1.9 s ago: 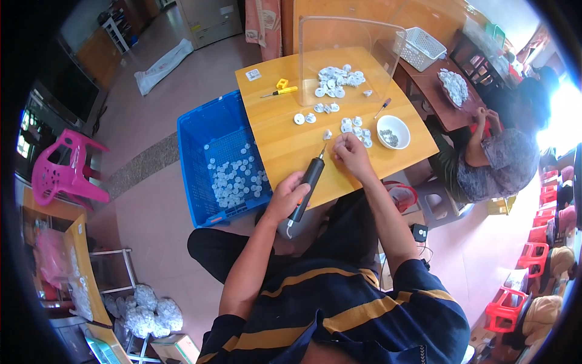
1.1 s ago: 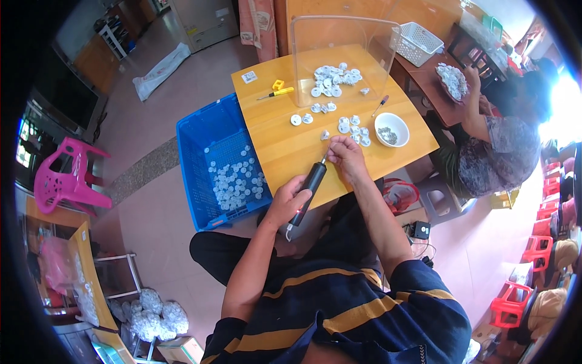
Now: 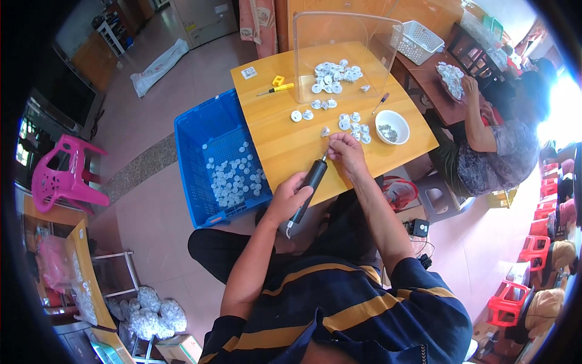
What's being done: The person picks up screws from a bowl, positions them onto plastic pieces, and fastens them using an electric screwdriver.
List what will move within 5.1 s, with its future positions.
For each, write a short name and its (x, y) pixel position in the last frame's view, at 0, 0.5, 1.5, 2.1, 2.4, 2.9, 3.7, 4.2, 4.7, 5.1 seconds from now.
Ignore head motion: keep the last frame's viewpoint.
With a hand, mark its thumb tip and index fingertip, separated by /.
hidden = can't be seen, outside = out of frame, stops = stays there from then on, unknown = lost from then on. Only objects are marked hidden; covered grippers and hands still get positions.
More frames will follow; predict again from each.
white round plastic piece: (326, 132) (326, 132) (331, 140) (330, 141) stops
small metal screw: (327, 148) (318, 136) (322, 143) (324, 145) (325, 145) hidden hidden hidden hidden hidden
right hand: (331, 141)/(330, 137) (335, 130)/(333, 129) (328, 140)/(329, 133) (326, 141)/(325, 137) (326, 140)/(326, 136) (325, 141)/(325, 137) (325, 144)/(324, 139) stops

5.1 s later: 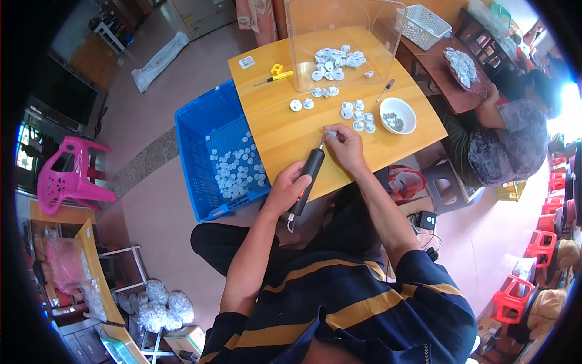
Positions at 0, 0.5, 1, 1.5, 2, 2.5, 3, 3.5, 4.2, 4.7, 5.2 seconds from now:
white round plastic piece: (330, 134) (330, 134) (337, 134) (344, 134) (352, 134) (352, 134) (352, 134) hidden hidden hidden hidden
small metal screw: hidden hidden hidden hidden hidden hidden (367, 112) (326, 133) (325, 133) (318, 131) (313, 121)
right hand: (325, 136)/(324, 130) (325, 136)/(323, 130) (343, 133)/(340, 122) (353, 126)/(350, 115) (393, 115)/(393, 114) (390, 111)/(390, 112) (370, 108)/(372, 106) (330, 121)/(329, 119) (327, 125)/(326, 120) (325, 117)/(322, 114) (310, 112)/(308, 102)

